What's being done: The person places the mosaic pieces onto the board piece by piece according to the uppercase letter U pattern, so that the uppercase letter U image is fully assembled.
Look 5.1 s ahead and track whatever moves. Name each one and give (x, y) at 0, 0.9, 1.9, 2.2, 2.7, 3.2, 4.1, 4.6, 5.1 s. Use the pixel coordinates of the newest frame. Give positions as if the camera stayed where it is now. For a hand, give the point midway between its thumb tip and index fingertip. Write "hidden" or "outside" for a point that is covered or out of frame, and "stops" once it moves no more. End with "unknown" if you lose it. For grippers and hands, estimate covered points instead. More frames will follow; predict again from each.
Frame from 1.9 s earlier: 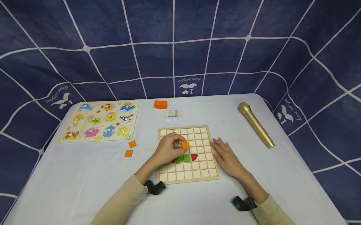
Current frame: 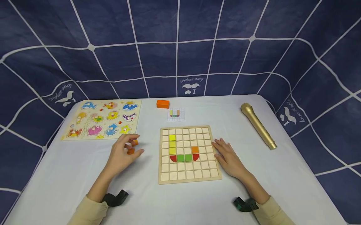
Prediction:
orange square mosaic tile: (131, 151) (131, 151) (133, 151) (147, 146) (184, 136) (194, 141) stops
left hand: (138, 146) (125, 150) (129, 154) (144, 148) (182, 139) (193, 143) (187, 140) (139, 137) (126, 144)

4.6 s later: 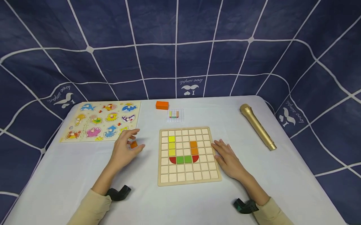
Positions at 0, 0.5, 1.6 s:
left hand: (138, 139) (125, 146) (128, 148)

